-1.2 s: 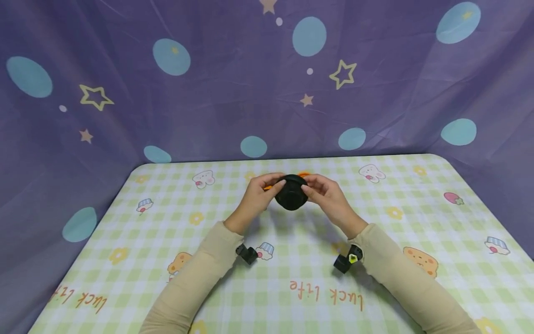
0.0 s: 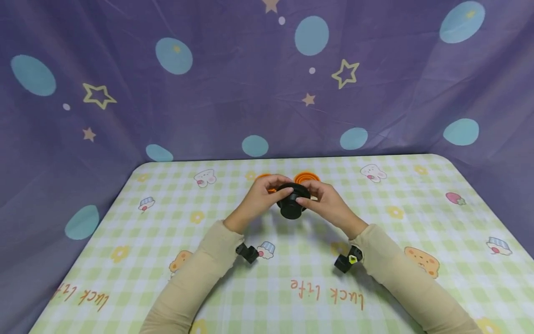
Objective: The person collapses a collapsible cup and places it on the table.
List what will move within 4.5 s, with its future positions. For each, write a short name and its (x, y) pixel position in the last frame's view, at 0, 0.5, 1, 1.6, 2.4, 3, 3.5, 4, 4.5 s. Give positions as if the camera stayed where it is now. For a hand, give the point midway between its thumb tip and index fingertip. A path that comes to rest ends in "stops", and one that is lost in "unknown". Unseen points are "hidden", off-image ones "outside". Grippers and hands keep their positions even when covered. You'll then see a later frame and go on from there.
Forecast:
black collapsible cup: (292, 200) (294, 202) (295, 202) (299, 195) (297, 195) (293, 194) (294, 193) (302, 183) (299, 183)
left hand: (287, 187) (290, 189) (290, 189) (290, 186) (289, 185) (286, 182) (286, 180) (286, 174) (284, 172)
right hand: (289, 195) (290, 198) (291, 197) (295, 191) (295, 190) (293, 190) (294, 188) (303, 179) (301, 177)

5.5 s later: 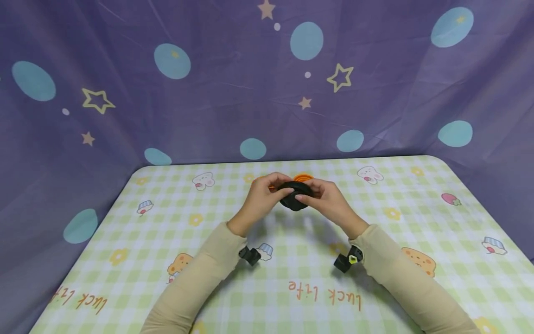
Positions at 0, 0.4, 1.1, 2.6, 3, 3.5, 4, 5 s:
left hand: (288, 185) (288, 179) (287, 178) (286, 176) (286, 176) (289, 180) (291, 185) (288, 173)
right hand: (290, 192) (292, 192) (296, 186) (297, 183) (296, 184) (294, 188) (291, 192) (299, 182)

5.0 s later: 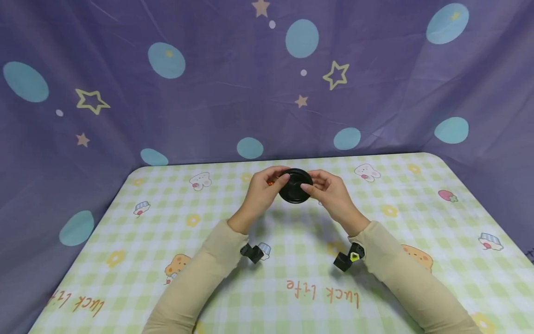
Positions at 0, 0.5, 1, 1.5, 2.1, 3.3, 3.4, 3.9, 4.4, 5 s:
left hand: (284, 172) (283, 174) (284, 175) (284, 178) (282, 184) (278, 184) (278, 183) (278, 178) (282, 180) (282, 186)

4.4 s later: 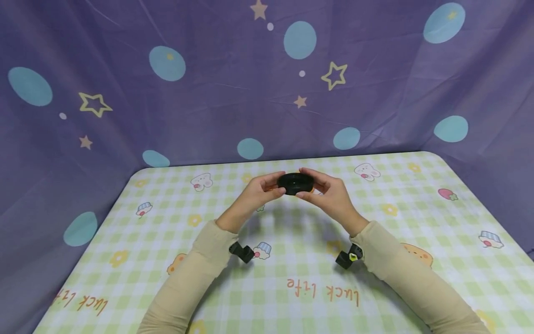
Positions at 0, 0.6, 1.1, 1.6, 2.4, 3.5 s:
black collapsible cup: (295, 184) (293, 188) (295, 188) (301, 188) (339, 187) (338, 186)
left hand: (281, 180) (281, 186) (284, 187) (285, 187) (256, 189) (237, 186)
right hand: (293, 181) (290, 185) (292, 187) (295, 188) (332, 184) (333, 186)

